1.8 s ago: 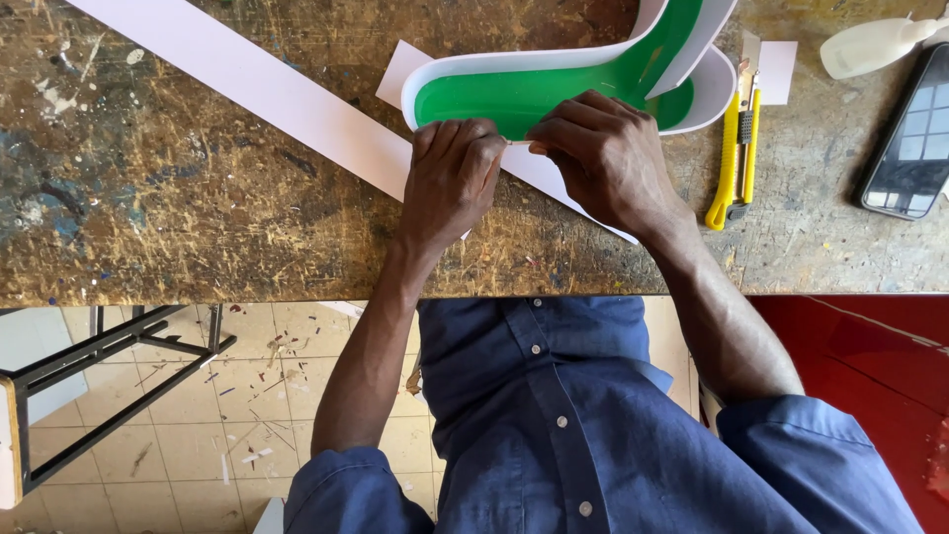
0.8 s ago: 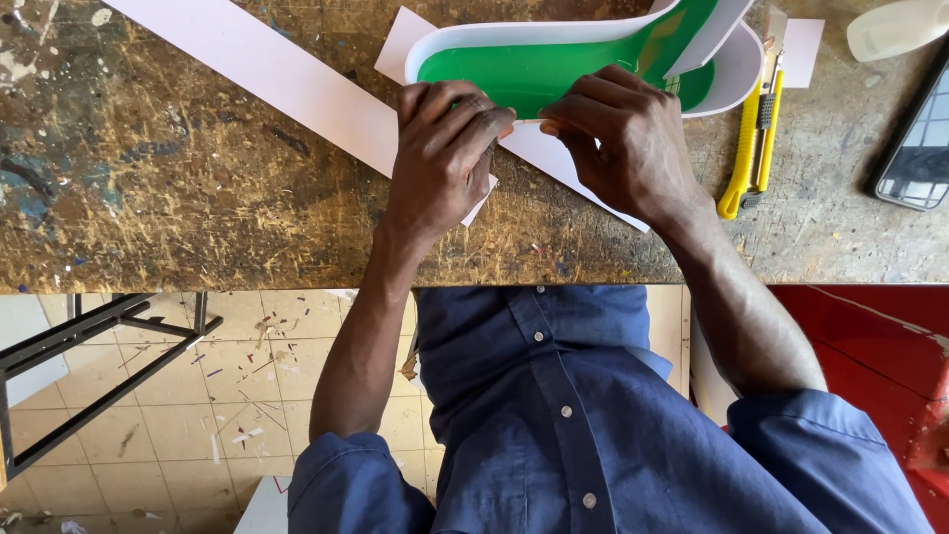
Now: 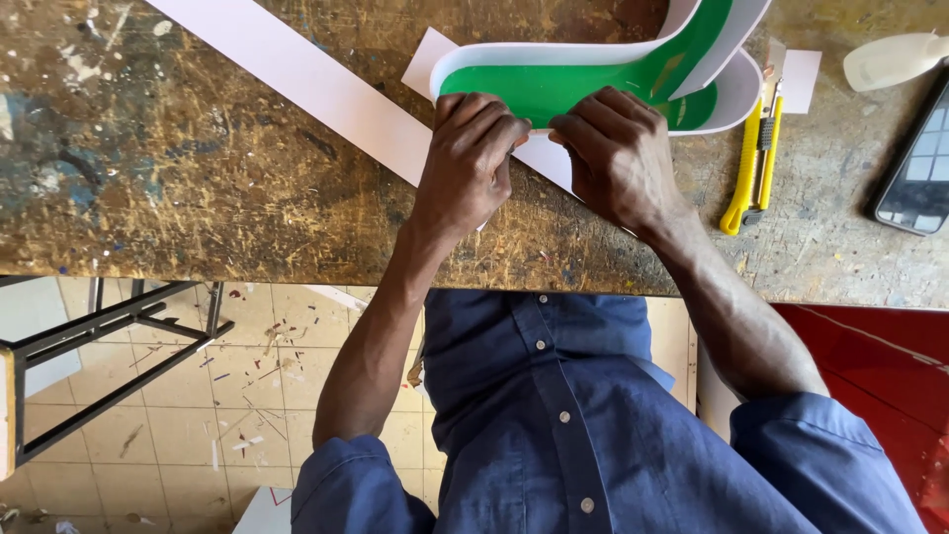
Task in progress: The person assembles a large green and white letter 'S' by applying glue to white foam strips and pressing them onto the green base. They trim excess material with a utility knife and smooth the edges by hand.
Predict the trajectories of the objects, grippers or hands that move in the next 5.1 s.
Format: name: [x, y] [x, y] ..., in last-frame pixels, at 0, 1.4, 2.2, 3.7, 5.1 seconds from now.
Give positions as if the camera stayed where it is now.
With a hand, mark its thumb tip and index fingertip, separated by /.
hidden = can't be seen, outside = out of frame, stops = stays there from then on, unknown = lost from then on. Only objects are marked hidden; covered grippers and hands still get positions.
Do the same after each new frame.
green and white channel letter: [638, 56] outside outside outside outside
left hand: [497, 135]/[520, 140] [530, 138]/[530, 107] [549, 136]/[534, 118] [546, 131]/[536, 117] [565, 131]/[528, 127]
right hand: [552, 124]/[556, 133] [586, 127]/[615, 52] [625, 137]/[645, 104] [681, 142]/[674, 123] [696, 130]/[684, 116]

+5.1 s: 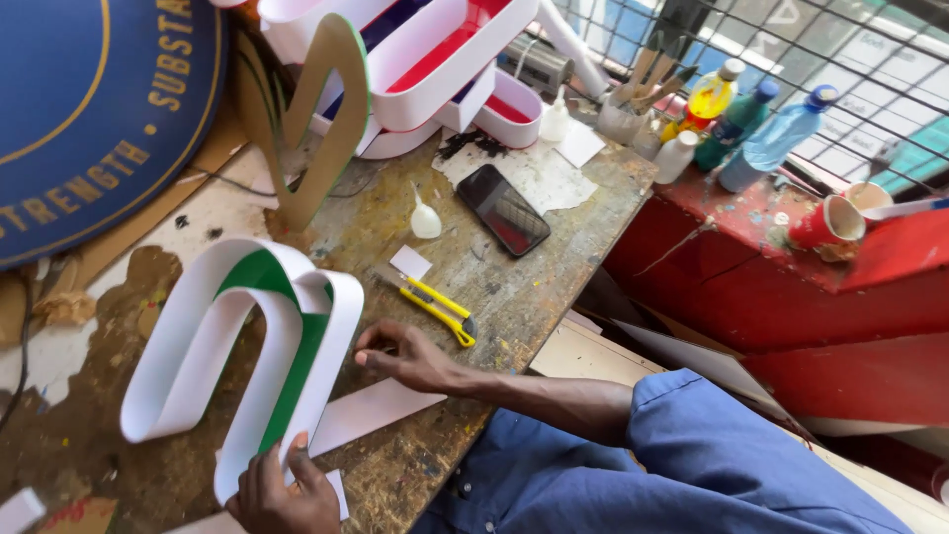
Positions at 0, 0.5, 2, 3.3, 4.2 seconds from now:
green and white channel letter: [259, 353] [221, 349] [186, 441] [174, 459] [189, 437]
left hand: [300, 431]/[293, 444] [254, 455]/[218, 432] [244, 477]/[180, 473] [238, 494]/[195, 475] [292, 470]/[190, 474]
right hand: [358, 356]/[357, 351] [327, 435]/[289, 387] [257, 468]/[181, 472] [232, 501]/[190, 469] [252, 474]/[203, 447]

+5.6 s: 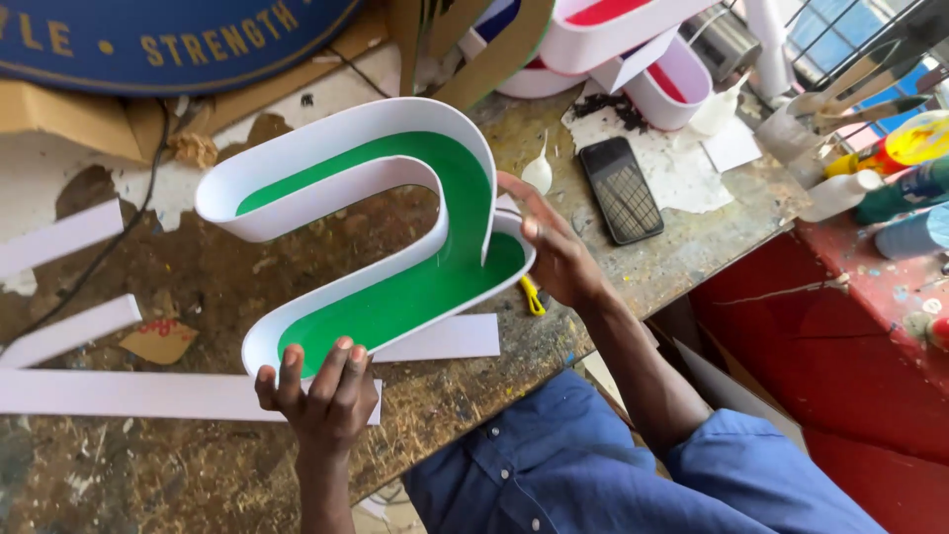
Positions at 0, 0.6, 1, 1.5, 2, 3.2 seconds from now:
green and white channel letter: [389, 234] [638, 7] outside outside hidden hidden
flat brown letter cutout: [467, 52] [467, 52] [467, 52] [467, 52] [424, 86] [357, 157]
yellow utility knife: [531, 295] [531, 295] [531, 295] [531, 295] [531, 295] [397, 288]
left hand: [357, 352]/[358, 356] [403, 296]/[362, 271] [445, 305]/[438, 275] [464, 283]/[460, 263] [458, 286]/[460, 273] [406, 314]/[424, 298]
right hand: [527, 226]/[490, 179] [802, 130]/[762, 59] [691, 12]/outside [464, 129]/[491, 91] [423, 132]/[430, 123] [403, 312]/[408, 269]

